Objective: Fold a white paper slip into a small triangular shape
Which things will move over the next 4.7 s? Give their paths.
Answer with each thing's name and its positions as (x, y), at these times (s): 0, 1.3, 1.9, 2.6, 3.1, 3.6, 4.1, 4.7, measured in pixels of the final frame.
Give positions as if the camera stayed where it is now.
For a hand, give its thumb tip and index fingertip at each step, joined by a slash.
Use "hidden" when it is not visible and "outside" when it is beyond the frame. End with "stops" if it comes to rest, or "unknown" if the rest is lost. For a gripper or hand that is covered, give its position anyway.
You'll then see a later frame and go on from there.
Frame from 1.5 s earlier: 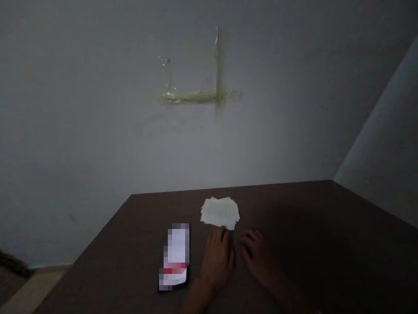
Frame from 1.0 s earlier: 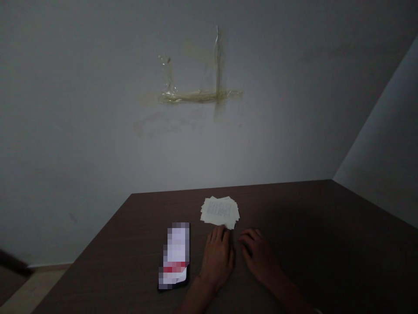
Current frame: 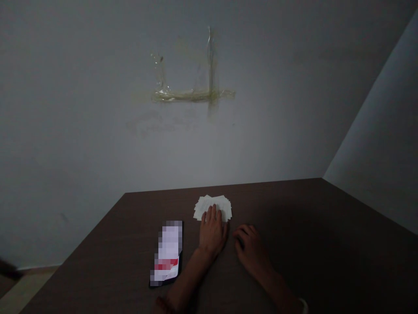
white paper slip with writing: (214, 204) (214, 212) (216, 239) (216, 241) (218, 247) stops
left hand: (225, 222)/(221, 211) (218, 227)/(220, 230) (219, 259)/(223, 265) (216, 260)/(221, 260) (212, 254)/(214, 244) (213, 253)/(211, 238) (213, 252)/(213, 236) (212, 255)/(217, 236)
right hand: (239, 240)/(233, 239) (240, 239)/(234, 237) (239, 237)/(232, 236) (234, 247)/(225, 238) (232, 245)/(226, 243) (232, 246)/(227, 245) (233, 245)/(228, 224) (232, 245)/(226, 223)

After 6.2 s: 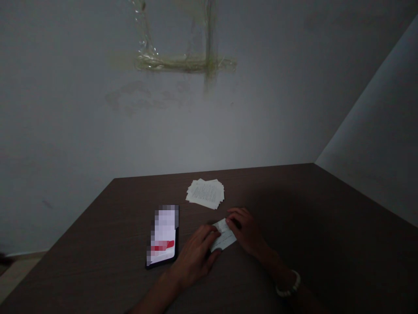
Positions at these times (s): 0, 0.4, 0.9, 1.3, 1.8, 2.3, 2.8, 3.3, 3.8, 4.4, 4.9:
left hand: (216, 250)/(223, 236) (218, 251)/(223, 240) (221, 253)/(225, 243) (217, 249)/(220, 235) (216, 246)/(219, 228) (210, 229)/(205, 222) (212, 226)/(210, 229) (215, 230)/(212, 232) (216, 233)/(215, 234) (215, 231)/(213, 235) (214, 230)/(212, 228)
right hand: (229, 219)/(228, 222) (232, 227)/(221, 220) (231, 226)/(224, 225) (228, 230)/(225, 228) (225, 233)/(226, 232) (226, 222)/(227, 217) (221, 228)/(221, 221) (218, 235)/(219, 228) (220, 229)/(222, 230) stops

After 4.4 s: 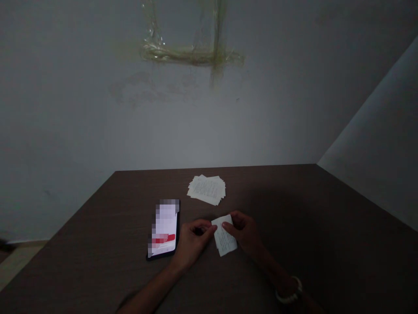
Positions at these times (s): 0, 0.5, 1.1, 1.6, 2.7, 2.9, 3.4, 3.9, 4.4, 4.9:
right hand: (222, 224)/(226, 223) (222, 224)/(224, 225) (222, 224)/(225, 225) (222, 223)/(224, 224) (227, 217)/(226, 223) (227, 219)/(226, 224) (227, 218)/(228, 223) (229, 216)/(230, 220) (228, 217)/(228, 222) (226, 219)/(227, 225)

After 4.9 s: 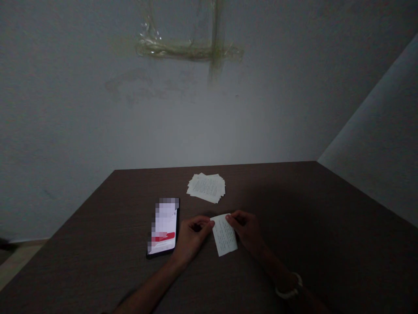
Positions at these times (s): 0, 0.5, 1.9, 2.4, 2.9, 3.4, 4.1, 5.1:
white paper slip with writing: (224, 235) (224, 236) (221, 232) (218, 226) (219, 225) (218, 224) (216, 221) (216, 217)

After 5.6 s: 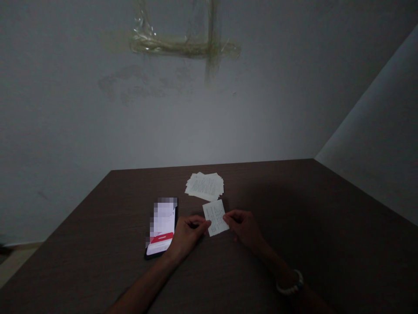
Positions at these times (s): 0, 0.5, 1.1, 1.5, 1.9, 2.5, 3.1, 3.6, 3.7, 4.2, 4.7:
white paper slip with writing: (216, 218) (217, 224) (218, 235) (218, 235) (217, 236) (218, 235) (217, 236) (217, 236) (218, 236) (215, 236) (219, 235)
left hand: (213, 221)/(211, 228) (208, 215)/(208, 220) (208, 226)/(210, 226) (207, 226)/(207, 231) (210, 239)/(208, 226) (209, 243)/(209, 225) (209, 244)/(209, 225) (212, 242)/(209, 225) (213, 247)/(209, 225) (212, 244)/(212, 218) (206, 234)/(207, 223)
right hand: (223, 217)/(224, 222) (223, 220)/(224, 225) (225, 225)/(224, 226) (224, 226)/(222, 221) (224, 226)/(221, 220) (224, 222)/(225, 222) (229, 240)/(222, 220) (232, 246)/(221, 219) (232, 247)/(222, 220) (227, 233)/(230, 230) (230, 238)/(222, 236)

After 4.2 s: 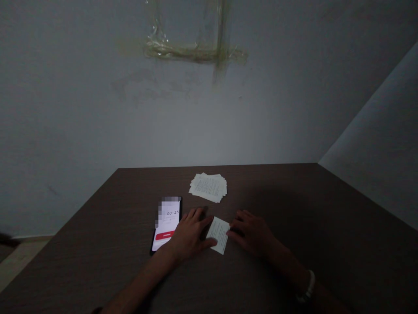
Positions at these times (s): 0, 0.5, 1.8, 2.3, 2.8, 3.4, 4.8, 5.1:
white paper slip with writing: (218, 235) (221, 235) (222, 230) (222, 231) (222, 230) (225, 231) (224, 233) (224, 235)
left hand: (215, 243)/(215, 218) (209, 233)/(210, 223) (212, 241)/(216, 226) (212, 242)/(214, 223) (212, 241)/(214, 223) (211, 242)/(214, 222) (217, 240)/(222, 224) (216, 243)/(223, 222)
right hand: (230, 233)/(233, 230) (233, 238)/(225, 236) (231, 246)/(219, 245) (229, 247)/(219, 245) (232, 252)/(215, 245) (254, 244)/(240, 244) (232, 242)/(228, 241) (233, 240)/(227, 224)

